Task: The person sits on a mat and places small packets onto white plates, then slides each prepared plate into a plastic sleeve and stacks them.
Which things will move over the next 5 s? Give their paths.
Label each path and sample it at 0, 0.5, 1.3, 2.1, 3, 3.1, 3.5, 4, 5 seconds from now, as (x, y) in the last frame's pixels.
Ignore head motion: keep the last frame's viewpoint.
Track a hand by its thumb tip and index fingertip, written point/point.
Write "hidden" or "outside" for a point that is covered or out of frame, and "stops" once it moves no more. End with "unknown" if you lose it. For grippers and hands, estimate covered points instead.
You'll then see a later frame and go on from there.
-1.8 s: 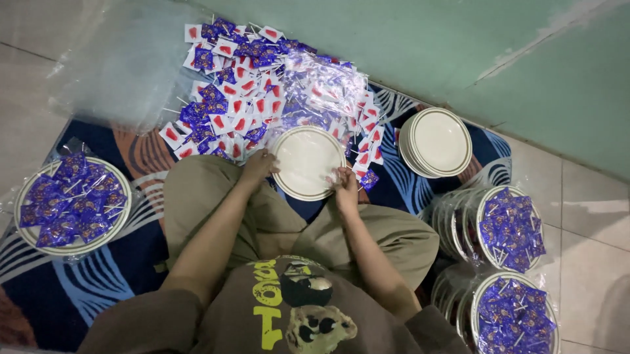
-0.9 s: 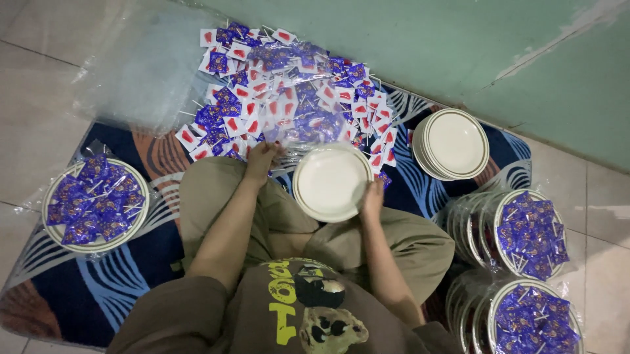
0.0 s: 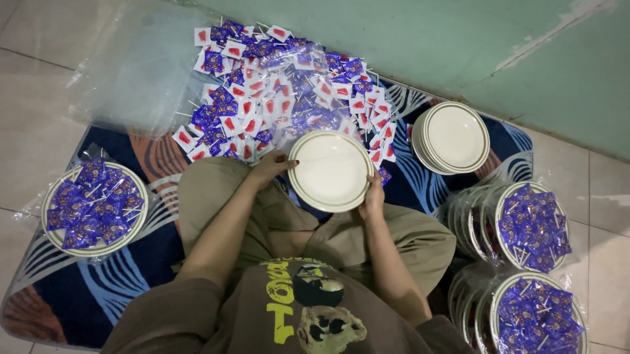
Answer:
white plate with green rim: (331, 171) (320, 153) (355, 125) (341, 113) (344, 123) (344, 123) (344, 123) (344, 134) (345, 137)
clear plastic sleeve: (308, 113) (323, 128) (347, 134) (338, 129) (343, 135) (343, 136) (342, 135) (343, 143) (342, 143)
left hand: (297, 162)/(292, 160) (294, 153)/(289, 147) (296, 182)/(296, 184) (320, 202)/(307, 163) (305, 169)/(310, 164) (305, 170)/(310, 164) (313, 174)/(306, 176) (313, 146)/(312, 145) (302, 152)/(303, 151)
right hand: (369, 175)/(371, 164) (341, 183)/(346, 174) (349, 157)/(369, 157) (347, 145)/(353, 141) (363, 183)/(384, 176) (365, 181)/(375, 177) (374, 167)/(371, 169) (362, 177)/(368, 185) (362, 170)/(367, 162)

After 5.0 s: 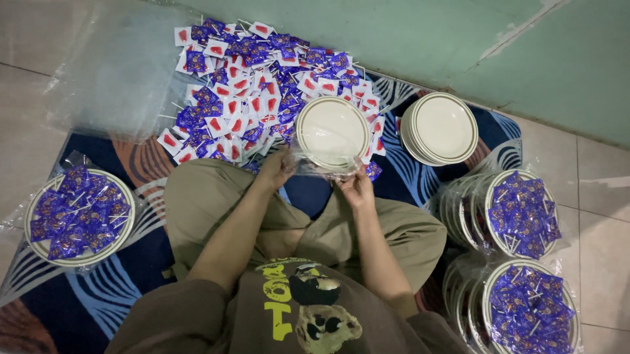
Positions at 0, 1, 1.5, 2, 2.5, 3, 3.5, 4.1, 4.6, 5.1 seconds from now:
white plate with green rim: (333, 133) (331, 133) (331, 138) (331, 138) (325, 144) stops
clear plastic sleeve: (331, 139) (328, 139) (329, 143) (330, 144) (324, 148) stops
left hand: (290, 150)/(292, 149) (286, 149)/(284, 143) (282, 169)/(286, 151) (296, 180)/(298, 165) (294, 148)/(297, 147) (296, 154)/(296, 161) (291, 152)/(286, 159) (294, 165)/(291, 158) (294, 165)/(289, 155) (283, 174)/(287, 168)
right hand: (352, 166)/(356, 157) (354, 173)/(362, 167) (352, 177)/(355, 171) (360, 144)/(345, 143) (348, 165)/(350, 171) (358, 163)/(355, 167) (352, 164)/(354, 173) (342, 164)/(346, 174) (336, 178)/(347, 165) (353, 168)/(363, 165)

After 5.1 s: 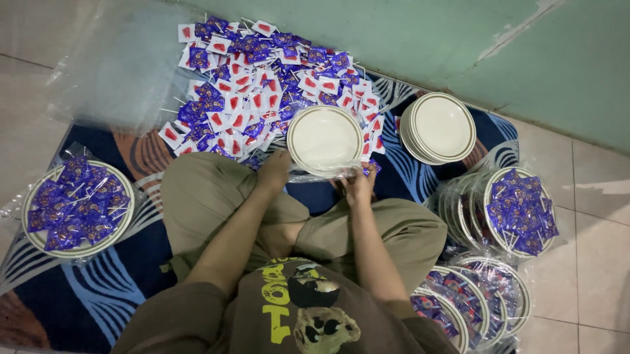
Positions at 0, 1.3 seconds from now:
left hand: (285, 169)/(289, 163) (285, 141)/(285, 147)
right hand: (354, 165)/(363, 162) (351, 164)/(353, 171)

